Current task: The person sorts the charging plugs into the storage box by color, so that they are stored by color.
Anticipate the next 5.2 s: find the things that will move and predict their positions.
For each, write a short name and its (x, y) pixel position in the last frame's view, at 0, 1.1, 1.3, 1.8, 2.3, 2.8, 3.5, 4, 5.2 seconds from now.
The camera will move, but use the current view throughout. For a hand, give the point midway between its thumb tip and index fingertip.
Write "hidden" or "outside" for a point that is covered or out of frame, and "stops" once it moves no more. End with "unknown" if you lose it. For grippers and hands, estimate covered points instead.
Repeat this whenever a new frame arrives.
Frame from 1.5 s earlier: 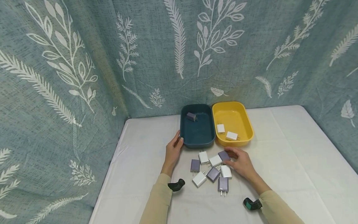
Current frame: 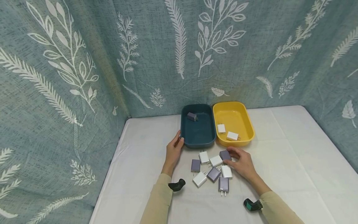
purple charging plug: (225, 156) (225, 154) (224, 153) (222, 152) (219, 150) (214, 147) (211, 141) (209, 135) (191, 131)
right hand: (217, 154) (217, 152) (217, 151) (215, 150) (212, 148) (207, 145) (203, 139) (201, 134) (198, 127)

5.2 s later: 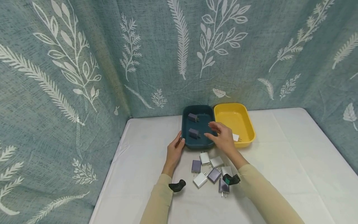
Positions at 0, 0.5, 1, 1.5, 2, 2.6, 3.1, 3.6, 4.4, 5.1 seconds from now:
right hand: (199, 128) (202, 131) (203, 135) (205, 141) (206, 146) (208, 154) (209, 157) (209, 157) (210, 157) (211, 153)

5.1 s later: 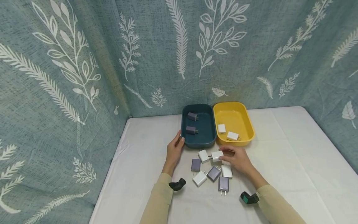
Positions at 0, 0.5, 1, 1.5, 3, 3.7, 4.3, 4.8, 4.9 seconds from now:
white charging plug: (217, 156) (218, 150) (223, 142) (231, 134) (243, 135) stops
right hand: (211, 152) (212, 147) (217, 139) (225, 130) (234, 124) (229, 133) (228, 139) (225, 147) (224, 149)

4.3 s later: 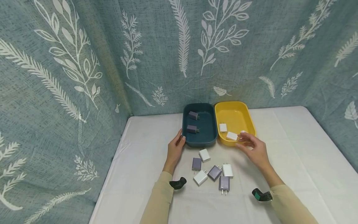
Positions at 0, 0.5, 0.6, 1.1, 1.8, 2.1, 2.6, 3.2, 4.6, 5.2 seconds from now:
white charging plug: (227, 170) (227, 170) (227, 170) (227, 170) (227, 170) (227, 170) (227, 170) (228, 169) (231, 153) (234, 142)
right hand: (229, 138) (226, 147) (225, 149) (222, 155) (221, 165) (221, 167) (219, 166) (221, 165) (225, 151) (228, 139)

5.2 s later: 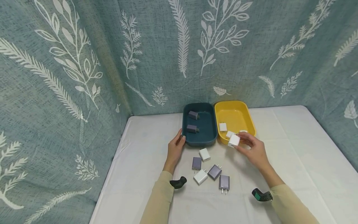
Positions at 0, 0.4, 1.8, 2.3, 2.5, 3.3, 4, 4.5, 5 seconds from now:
white charging plug: (234, 141) (237, 132) (232, 124) stops
right hand: (228, 139) (229, 131) (229, 123) (226, 132) (226, 135) (221, 150) (217, 164) (216, 173) (215, 175)

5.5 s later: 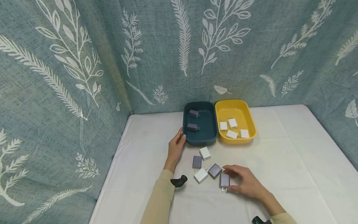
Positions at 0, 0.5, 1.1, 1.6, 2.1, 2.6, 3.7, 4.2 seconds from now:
purple charging plug: (225, 180) (225, 178) (225, 171) (221, 162) (219, 152) (214, 143) (206, 127) (208, 127)
right hand: (216, 176) (217, 173) (219, 166) (215, 158) (212, 148) (207, 140) (200, 124) (201, 122)

